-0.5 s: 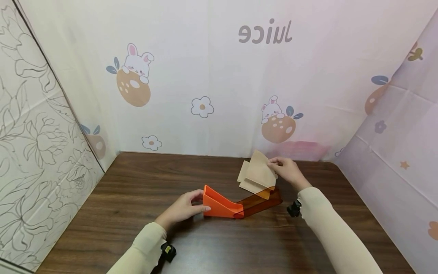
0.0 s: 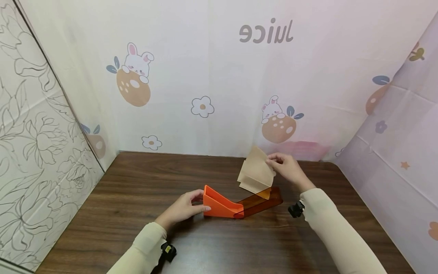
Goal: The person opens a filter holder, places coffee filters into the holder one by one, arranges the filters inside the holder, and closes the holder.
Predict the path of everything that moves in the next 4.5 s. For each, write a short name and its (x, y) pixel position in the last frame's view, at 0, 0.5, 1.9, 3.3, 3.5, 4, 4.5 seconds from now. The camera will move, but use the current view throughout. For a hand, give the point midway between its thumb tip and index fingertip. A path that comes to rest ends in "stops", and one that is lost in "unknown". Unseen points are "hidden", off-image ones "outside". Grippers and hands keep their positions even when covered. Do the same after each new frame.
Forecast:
brown paper coffee filter: (258, 167) (251, 164) (239, 176) (235, 180) (234, 181) (228, 192) (224, 198)
right hand: (273, 161) (270, 160) (256, 168) (252, 175) (251, 176) (244, 185) (240, 191)

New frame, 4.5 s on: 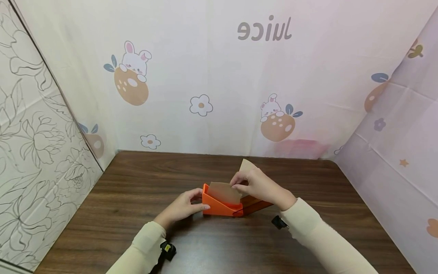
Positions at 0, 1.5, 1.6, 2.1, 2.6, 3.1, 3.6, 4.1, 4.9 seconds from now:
right hand: (239, 190) (233, 196) (233, 196) (234, 192) (244, 179) (253, 172) (265, 166) (272, 166) (271, 177)

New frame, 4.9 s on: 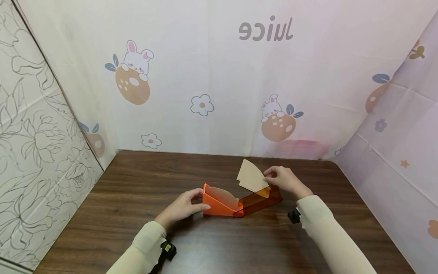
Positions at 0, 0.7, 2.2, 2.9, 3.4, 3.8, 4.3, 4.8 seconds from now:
brown paper coffee filter: (253, 177) (253, 177) (254, 178) (255, 178) (255, 176) (255, 174) (255, 172) (250, 168)

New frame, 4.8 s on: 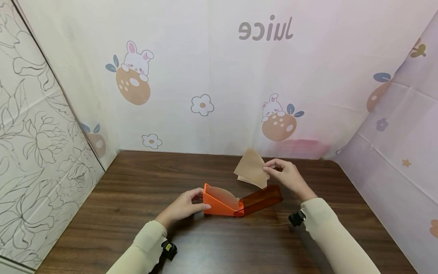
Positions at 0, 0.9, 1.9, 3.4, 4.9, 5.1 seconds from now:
brown paper coffee filter: (250, 168) (244, 170) (236, 181) (226, 194) (223, 199) (223, 199)
right hand: (271, 169) (266, 170) (257, 179) (244, 191) (240, 198) (240, 198)

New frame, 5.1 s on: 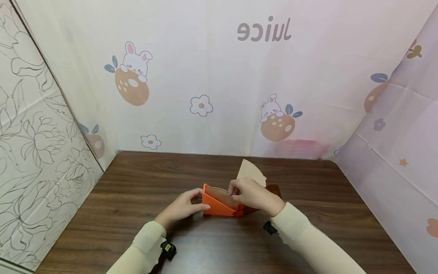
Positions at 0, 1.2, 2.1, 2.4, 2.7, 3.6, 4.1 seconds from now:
right hand: (239, 198) (243, 188) (257, 176) (261, 173) stops

